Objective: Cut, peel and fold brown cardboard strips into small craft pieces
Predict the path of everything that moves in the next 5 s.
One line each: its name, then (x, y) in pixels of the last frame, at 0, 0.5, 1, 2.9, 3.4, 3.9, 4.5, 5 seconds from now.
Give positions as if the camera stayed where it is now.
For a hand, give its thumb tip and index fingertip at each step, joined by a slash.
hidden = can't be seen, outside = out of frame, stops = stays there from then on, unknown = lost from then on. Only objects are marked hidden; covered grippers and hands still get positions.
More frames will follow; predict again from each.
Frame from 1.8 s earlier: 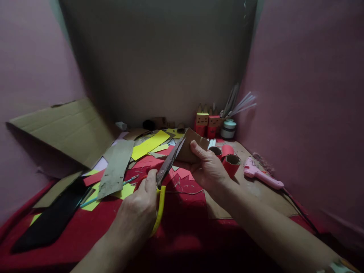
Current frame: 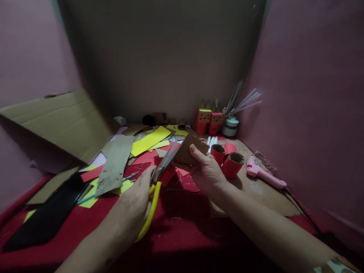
yellow and red handled scissors: (155, 180) (162, 178) (158, 178) (132, 162) (134, 162) (155, 162) (164, 159) (162, 161)
brown corrugated cardboard strip: (189, 150) (190, 152) (190, 152) (174, 160) (172, 161) (188, 144) (196, 141) (196, 142)
left hand: (156, 188)/(157, 166) (159, 189)/(163, 170) (157, 188)/(158, 168) (141, 170)/(138, 159) (141, 170)/(141, 161) (152, 167)/(161, 151) (160, 167)/(164, 145) (157, 169)/(161, 150)
right hand: (191, 145)/(189, 142) (191, 148)/(188, 144) (192, 147)/(190, 144) (207, 137)/(206, 139) (208, 136)/(210, 138) (209, 128)/(205, 129) (208, 132)/(205, 130) (207, 133)/(204, 131)

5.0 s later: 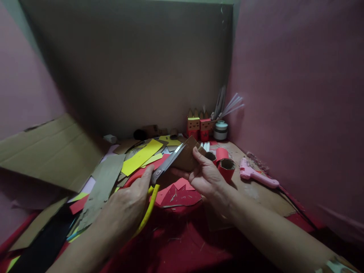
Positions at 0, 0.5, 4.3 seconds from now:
yellow and red handled scissors: (154, 180) hidden (145, 177)

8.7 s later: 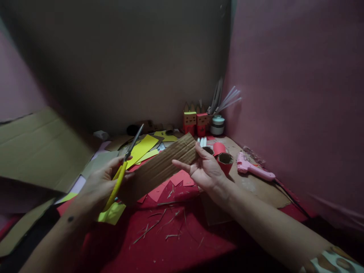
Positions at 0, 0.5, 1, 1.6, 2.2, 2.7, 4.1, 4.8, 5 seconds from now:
yellow and red handled scissors: (124, 165) (126, 166) (128, 168) (131, 170) (134, 173) (135, 175) (117, 168) (100, 175) (94, 179)
brown corrugated cardboard strip: (161, 167) (160, 170) (163, 166) (173, 161) (179, 156) (176, 156) (156, 200) (169, 210) (170, 207)
right hand: (197, 141)/(195, 142) (192, 144)/(193, 144) (197, 140)/(198, 142) (184, 150)/(184, 149) (174, 160)/(174, 157) (164, 174)/(159, 171) (171, 206)/(158, 203) (195, 206)/(177, 212) (191, 202)/(177, 207)

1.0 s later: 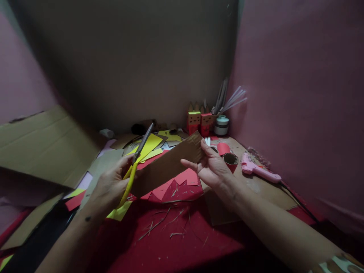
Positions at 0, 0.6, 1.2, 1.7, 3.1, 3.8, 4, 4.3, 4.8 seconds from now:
yellow and red handled scissors: (134, 165) (137, 168) (140, 171) (140, 173) (123, 165) (107, 172) (102, 176) (86, 174) (126, 175)
brown corrugated cardboard strip: (168, 165) (178, 160) (184, 155) (181, 155) (161, 198) (174, 209) (175, 205) (172, 169) (187, 146)
right hand: (202, 139)/(203, 142) (189, 149)/(189, 148) (179, 159)/(178, 156) (170, 172)/(164, 170) (176, 204)/(163, 201) (200, 205)/(182, 211) (196, 201)/(182, 206) (191, 166)/(189, 177) (163, 170)/(160, 163)

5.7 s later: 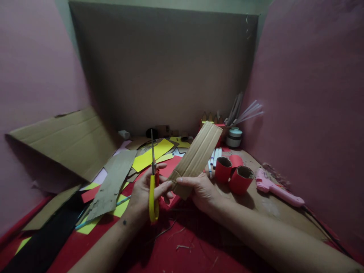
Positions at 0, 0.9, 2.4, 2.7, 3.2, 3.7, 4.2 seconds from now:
yellow and red handled scissors: (154, 178) (161, 187) (164, 189) stops
brown corrugated cardboard strip: (196, 159) (211, 146) (208, 149) stops
left hand: (175, 181)/(167, 166) (168, 196)/(174, 183) (168, 195)/(170, 195) (165, 194)/(167, 196) (162, 195)/(168, 191) (166, 196)/(170, 192) (166, 198)/(168, 192)
right hand: (178, 179)/(177, 176) (193, 164)/(193, 154) (191, 165)/(191, 156) (191, 166)/(191, 156) (191, 166)/(190, 155) (188, 169)/(188, 157) (187, 170)/(187, 156)

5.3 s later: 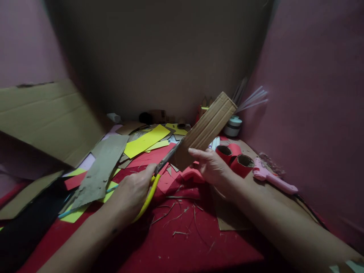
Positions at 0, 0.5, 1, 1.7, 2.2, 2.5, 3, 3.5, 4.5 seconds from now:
yellow and red handled scissors: (155, 174) (160, 174) (160, 175) (160, 174) (159, 175) (162, 175) stops
brown corrugated cardboard strip: (204, 131) (205, 132) (203, 133) (203, 132) (203, 137) (203, 136) (201, 140) stops
left hand: (154, 180)/(159, 174) (160, 183)/(164, 174) (157, 183)/(163, 172) (159, 188)/(162, 177) (156, 186)/(159, 180) (160, 192)/(165, 175) (157, 189)/(161, 181) (158, 194)/(161, 177) (161, 194)/(162, 183)
right hand: (190, 150)/(191, 147) (195, 140)/(193, 139) (193, 144)/(189, 143) (190, 148)/(186, 144) (198, 140)/(197, 140) (197, 141)/(194, 140) (194, 144)/(194, 139) (192, 148)/(187, 146) (189, 151)/(184, 151)

